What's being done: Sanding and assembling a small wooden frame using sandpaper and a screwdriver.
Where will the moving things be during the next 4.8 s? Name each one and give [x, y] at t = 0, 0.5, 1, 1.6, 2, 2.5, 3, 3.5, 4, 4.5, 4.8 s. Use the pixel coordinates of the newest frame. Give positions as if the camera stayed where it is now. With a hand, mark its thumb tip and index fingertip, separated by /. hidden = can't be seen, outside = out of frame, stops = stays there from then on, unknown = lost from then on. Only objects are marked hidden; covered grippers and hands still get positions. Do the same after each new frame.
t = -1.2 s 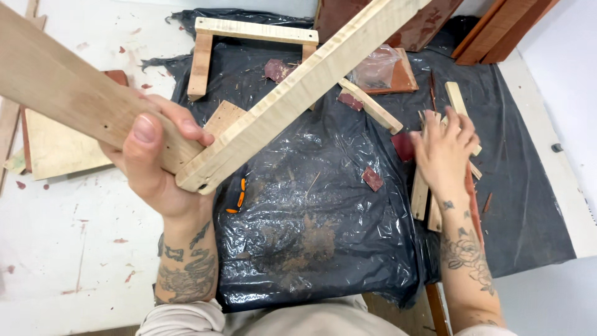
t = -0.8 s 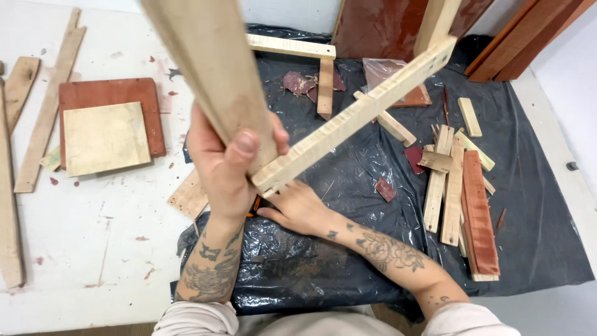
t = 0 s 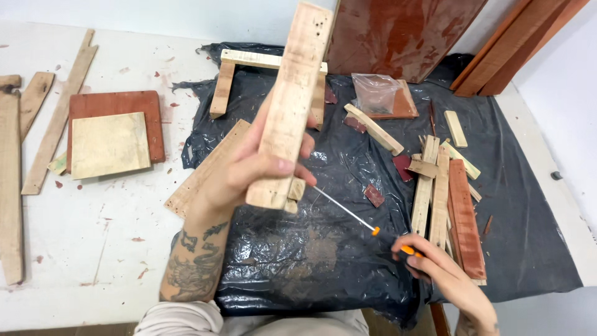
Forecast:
pale wooden frame section with two legs: [287, 131] [296, 136] [309, 151] [311, 150] [318, 165] [310, 164] [309, 159] [309, 157] [308, 157] [311, 158] [314, 157]
black and orange screwdriver: [376, 231] [420, 248] [420, 258] [429, 261] [424, 272] [432, 275] [437, 269] [438, 264] [437, 261] [431, 261] [421, 255]
left hand: [293, 168]/[301, 84] [300, 137]/[328, 96] [319, 145]/[341, 107] [327, 157]/[337, 108] [335, 178]/[346, 134] [331, 172]/[331, 122] [328, 166]/[324, 118] [325, 160]/[331, 121] [304, 146]/[300, 112] [304, 242]/[288, 142] [328, 226]/[324, 154]
right hand: [408, 254]/[393, 254] [433, 277]/[446, 245] [434, 280]/[446, 260] [453, 274]/[452, 262] [432, 292]/[446, 265] [462, 307]/[457, 274] [449, 294]/[463, 264] [446, 288]/[462, 255] [442, 280]/[461, 251] [435, 279]/[451, 254] [428, 275]/[438, 250]

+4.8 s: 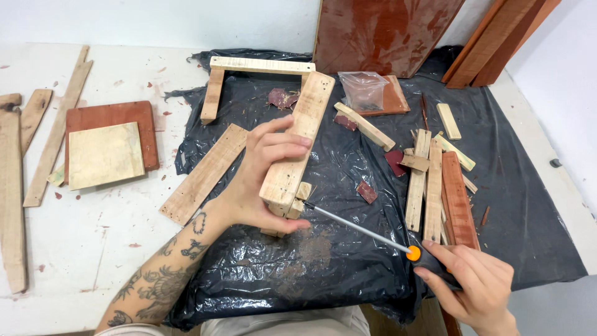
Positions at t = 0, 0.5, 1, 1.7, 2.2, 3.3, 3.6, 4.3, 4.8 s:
pale wooden frame section with two legs: [294, 157] [289, 155] [289, 157] [279, 188] [287, 194] [269, 217] [299, 153] [289, 154] [288, 152]
black and orange screwdriver: [407, 250] [396, 198] [363, 203] [356, 200] stops
left hand: [312, 225]/[303, 153] [312, 217]/[296, 156] [313, 219]/[299, 158] [309, 217]/[289, 172] [307, 226]/[282, 191] [212, 299]/[219, 290] [329, 124]/[307, 13] [325, 82]/[323, 75] [310, 140]/[301, 70]
right hand: [418, 270]/[428, 244] [406, 225]/[412, 213] [365, 220]/[372, 206] [267, 242]/[310, 164] [269, 231]/[274, 193] [272, 233]/[275, 228] [265, 228]/[266, 226] stops

